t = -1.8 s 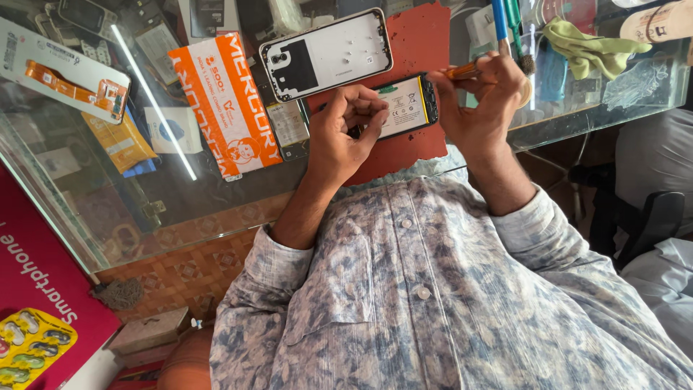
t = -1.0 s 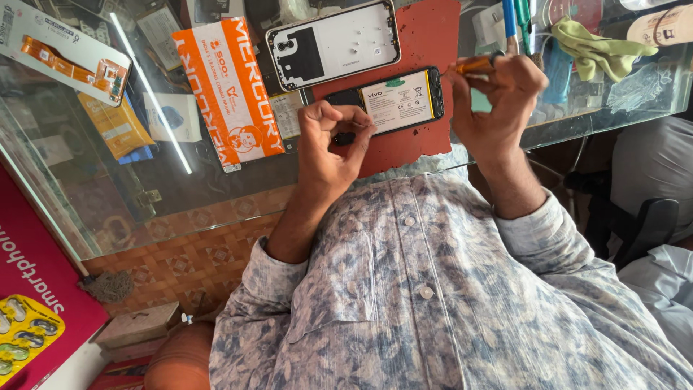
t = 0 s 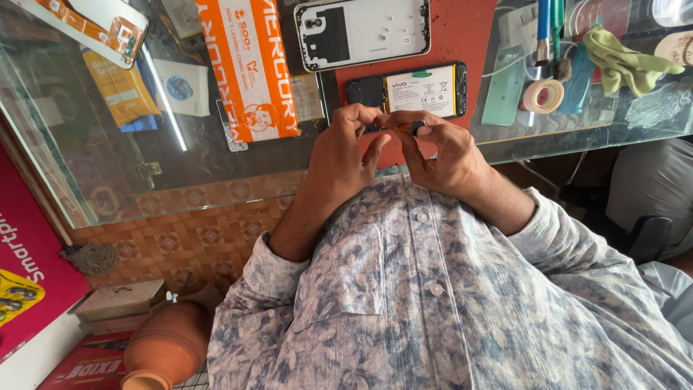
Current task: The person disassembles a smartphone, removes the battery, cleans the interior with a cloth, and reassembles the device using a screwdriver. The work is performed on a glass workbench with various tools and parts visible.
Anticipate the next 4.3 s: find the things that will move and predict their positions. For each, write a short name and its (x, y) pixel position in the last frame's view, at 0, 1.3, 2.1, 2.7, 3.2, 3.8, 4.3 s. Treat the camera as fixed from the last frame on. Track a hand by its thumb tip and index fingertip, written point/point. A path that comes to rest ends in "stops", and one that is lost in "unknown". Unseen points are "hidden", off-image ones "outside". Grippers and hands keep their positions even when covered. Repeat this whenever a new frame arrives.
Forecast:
orange precision screwdriver: (402, 126) (428, 125) (441, 158) (421, 162) (406, 128) (400, 125) (400, 124)
left hand: (385, 136)/(363, 115) (376, 152)/(373, 145) (386, 151)/(359, 145) (386, 149)/(362, 142) (372, 130)/(373, 120) (377, 131)/(368, 121) (381, 132)/(375, 103)
right hand: (402, 132)/(420, 124) (420, 132)/(460, 116) (419, 155)/(482, 151) (406, 158)/(447, 156) (403, 132)/(417, 121) (393, 131)/(420, 118) (392, 130)/(421, 107)

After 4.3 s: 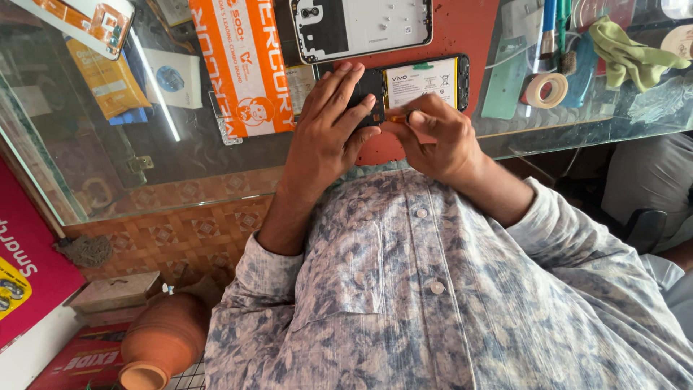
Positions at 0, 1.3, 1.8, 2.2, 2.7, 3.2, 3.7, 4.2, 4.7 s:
orange precision screwdriver: (398, 118) (407, 120) (396, 121) (405, 111) (548, 100) (528, 108) (450, 131) (438, 152) (402, 114)
left hand: (379, 127)/(373, 96) (382, 120)/(374, 99) (384, 127)/(377, 96) (381, 127)/(375, 96) (411, 35)/(405, 21) (412, 30)/(412, 25) (365, 128)/(346, 119) (383, 139)/(348, 136) (379, 114)/(350, 105)
right hand: (391, 124)/(421, 101) (400, 121)/(422, 109) (405, 126)/(409, 113) (398, 124)/(413, 108) (516, 107)/(602, 105) (505, 117)/(582, 112) (435, 141)/(500, 130) (412, 154)/(482, 156) (399, 118)/(421, 110)

